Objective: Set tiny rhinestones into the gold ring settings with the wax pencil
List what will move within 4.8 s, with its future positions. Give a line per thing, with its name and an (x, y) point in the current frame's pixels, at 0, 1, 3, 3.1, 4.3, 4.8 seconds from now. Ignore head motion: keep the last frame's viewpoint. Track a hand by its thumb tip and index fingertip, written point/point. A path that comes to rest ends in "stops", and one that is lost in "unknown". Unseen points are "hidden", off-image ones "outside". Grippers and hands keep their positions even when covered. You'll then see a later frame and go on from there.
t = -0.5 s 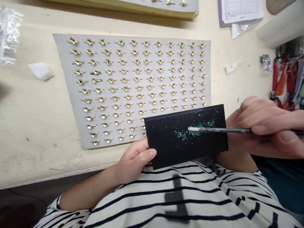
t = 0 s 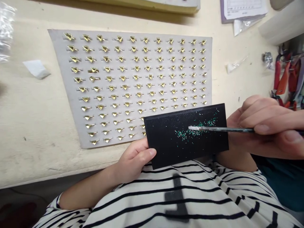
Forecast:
wax pencil: (247, 130) (246, 98) hidden (234, 130) (233, 136) (241, 111)
left hand: (156, 150)/(170, 145) (159, 150)/(173, 146) (161, 153)/(173, 151) (160, 153)/(174, 148) stops
right hand: (289, 134)/(264, 134) (238, 96)/(228, 92) unknown

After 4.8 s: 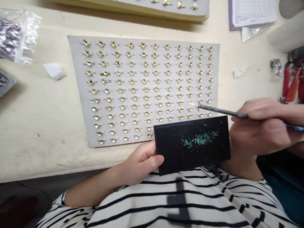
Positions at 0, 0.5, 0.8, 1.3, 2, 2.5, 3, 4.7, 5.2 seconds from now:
wax pencil: (249, 118) (244, 113) (242, 112) (242, 111) (241, 109) (239, 109) hidden (244, 112) (243, 111)
left hand: (166, 155)/(180, 150) (166, 156)/(182, 151) (167, 156)/(180, 156) (167, 157)/(179, 153) (167, 156)/(180, 150) (167, 156)/(180, 152) (166, 156)/(177, 152) (167, 156)/(181, 147) (166, 156)/(174, 158)
right hand: (274, 119)/(245, 117) (238, 109)/(228, 104) (236, 109)/(227, 104) (237, 107)/(228, 103) (240, 104)/(228, 103) (239, 104)/(228, 103) unknown

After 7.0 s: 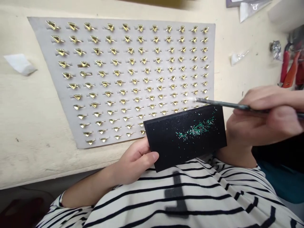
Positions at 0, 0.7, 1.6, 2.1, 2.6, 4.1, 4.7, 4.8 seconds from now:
wax pencil: (247, 108) (236, 101) (235, 101) (216, 87) (199, 76) (259, 39) (252, 55) (264, 58)
left hand: (159, 153)/(172, 144) (161, 153)/(174, 147) (161, 153)/(175, 146) (161, 152)/(173, 153) (160, 155)/(175, 153) (161, 155)/(176, 148) (160, 153)/(172, 138) (160, 154)/(173, 141)
right hand: outside/(261, 112) (238, 99)/(224, 97) (238, 98)/(225, 96) unknown

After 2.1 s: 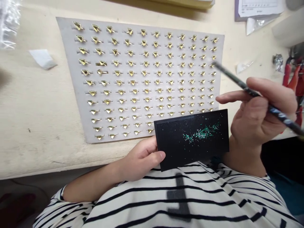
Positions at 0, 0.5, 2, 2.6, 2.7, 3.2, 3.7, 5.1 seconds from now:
wax pencil: (224, 94) (208, 82) (265, 54) (257, 66) (268, 70) (244, 112) (236, 106) (251, 123)
black rhinestone tray: (192, 140) (193, 145) (192, 145) (192, 144) (192, 144) (189, 150) (179, 152) (192, 143)
grey foam pad of gold rings: (144, 82) (144, 82) (144, 82) (144, 82) (144, 82) (153, 92) (147, 90) (145, 81)
left hand: (168, 152)/(179, 153) (167, 155)/(181, 154) (167, 155)/(181, 148) (167, 153)/(178, 139) (167, 154)/(179, 142) (158, 160)/(172, 146) (151, 163)/(163, 148) (161, 161)/(170, 151)

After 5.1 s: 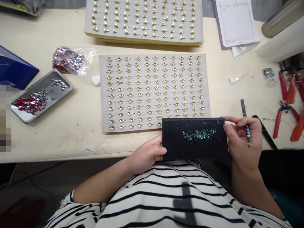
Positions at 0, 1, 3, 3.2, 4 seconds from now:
wax pencil: (246, 122) hidden (219, 137) (221, 132) (228, 115)
black rhinestone tray: (194, 139) (187, 138) (187, 133) (187, 134) (186, 137)
left hand: (167, 152)/(175, 144) (160, 153)/(174, 137) (162, 148)/(171, 132) (162, 148)/(171, 133) (163, 150)/(177, 134)

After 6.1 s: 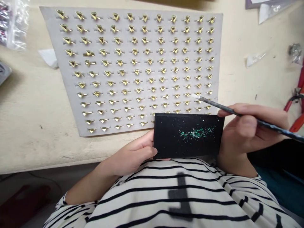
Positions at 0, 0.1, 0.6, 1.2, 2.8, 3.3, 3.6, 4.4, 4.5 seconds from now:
wax pencil: hidden (248, 117) (248, 116) (252, 120) hidden hidden hidden (256, 122) (257, 122)

